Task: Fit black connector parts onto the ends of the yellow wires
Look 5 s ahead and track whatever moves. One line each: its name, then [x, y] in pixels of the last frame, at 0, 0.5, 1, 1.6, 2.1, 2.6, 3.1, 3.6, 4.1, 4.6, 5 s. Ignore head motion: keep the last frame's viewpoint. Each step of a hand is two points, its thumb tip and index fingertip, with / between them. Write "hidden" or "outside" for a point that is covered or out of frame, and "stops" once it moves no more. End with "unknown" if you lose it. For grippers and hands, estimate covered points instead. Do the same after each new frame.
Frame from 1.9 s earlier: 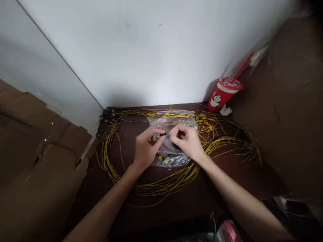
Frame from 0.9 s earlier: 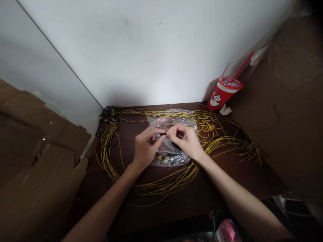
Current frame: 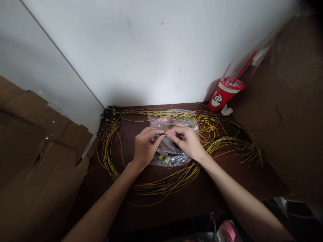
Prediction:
black connector with yellow tip: [160, 135] [162, 136] [162, 136] [161, 136] [162, 137] [154, 129] [158, 131] [159, 132] stops
left hand: [163, 135]/[165, 133] [163, 137]/[167, 134] [165, 137]/[167, 135] [164, 136]/[167, 134] [165, 138]/[168, 135] [160, 130]/[156, 130] [164, 132]/[159, 132] stops
right hand: [168, 135]/[165, 135] [170, 135]/[169, 133] [169, 135]/[168, 134] [171, 135]/[171, 139] [170, 135]/[170, 138] [172, 131]/[172, 134] [169, 133]/[170, 136] stops

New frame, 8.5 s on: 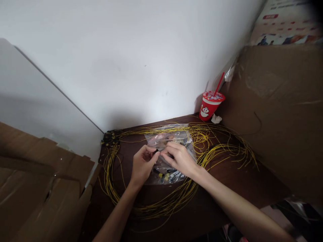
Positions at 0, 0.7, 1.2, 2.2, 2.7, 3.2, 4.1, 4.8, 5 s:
left hand: [160, 153]/[156, 153] [161, 153]/[156, 153] [161, 152]/[157, 152] [161, 154]/[161, 150] [162, 155]/[163, 152] [162, 154]/[163, 151] [162, 154]/[163, 151] [162, 152]/[159, 149] [162, 152]/[158, 151]

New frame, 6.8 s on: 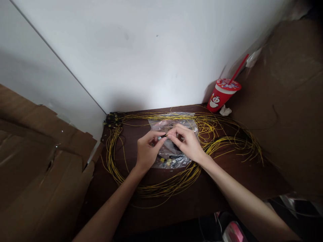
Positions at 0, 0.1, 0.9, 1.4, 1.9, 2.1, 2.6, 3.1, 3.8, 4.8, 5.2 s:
right hand: [169, 135]/[168, 138] [170, 135]/[166, 136] [171, 138]/[173, 137] [170, 140]/[174, 140] [172, 139]/[174, 138] [172, 139]/[174, 138] [171, 137]/[169, 136] [171, 137]/[172, 139] [170, 135]/[170, 138] [168, 136]/[170, 140] [168, 136]/[172, 141]

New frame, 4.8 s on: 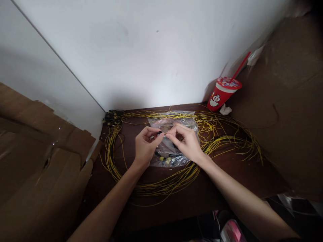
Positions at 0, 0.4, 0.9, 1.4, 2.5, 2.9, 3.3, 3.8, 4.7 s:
black connector with yellow tip: [158, 133] [157, 132] [158, 132] [159, 133] [158, 142] stops
single yellow wire: [166, 134] [166, 134] [166, 134] [166, 135] [172, 130] [170, 131] [170, 133] [168, 135] [167, 136]
left hand: [165, 134]/[160, 133] [164, 133]/[159, 132] [164, 133]/[160, 132] [165, 135]/[161, 132] [153, 138]/[161, 140] [151, 140]/[154, 139] [154, 140]/[157, 138] [157, 143]/[160, 142] [156, 142]/[158, 142]
right hand: [167, 134]/[170, 139] [168, 134]/[171, 139] [167, 135]/[168, 138] [168, 136]/[168, 139] [175, 129]/[175, 133] [173, 131]/[174, 135] [173, 132]/[173, 136] [171, 134]/[172, 138] [171, 136]/[170, 140]

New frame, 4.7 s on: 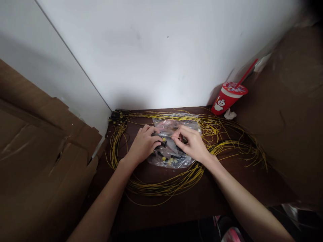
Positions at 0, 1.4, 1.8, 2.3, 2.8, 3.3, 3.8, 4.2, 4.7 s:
second black connector with yellow tip: [156, 136] [163, 134] [166, 134] [167, 135] [167, 135] [168, 136] stops
left hand: [160, 142]/[162, 142] [165, 133]/[163, 138] [166, 133]/[164, 136] [169, 136]/[166, 137] [169, 135]/[166, 136] [170, 137]/[168, 138] [170, 137]/[169, 139] [169, 135]/[168, 136] [171, 138]/[170, 138]

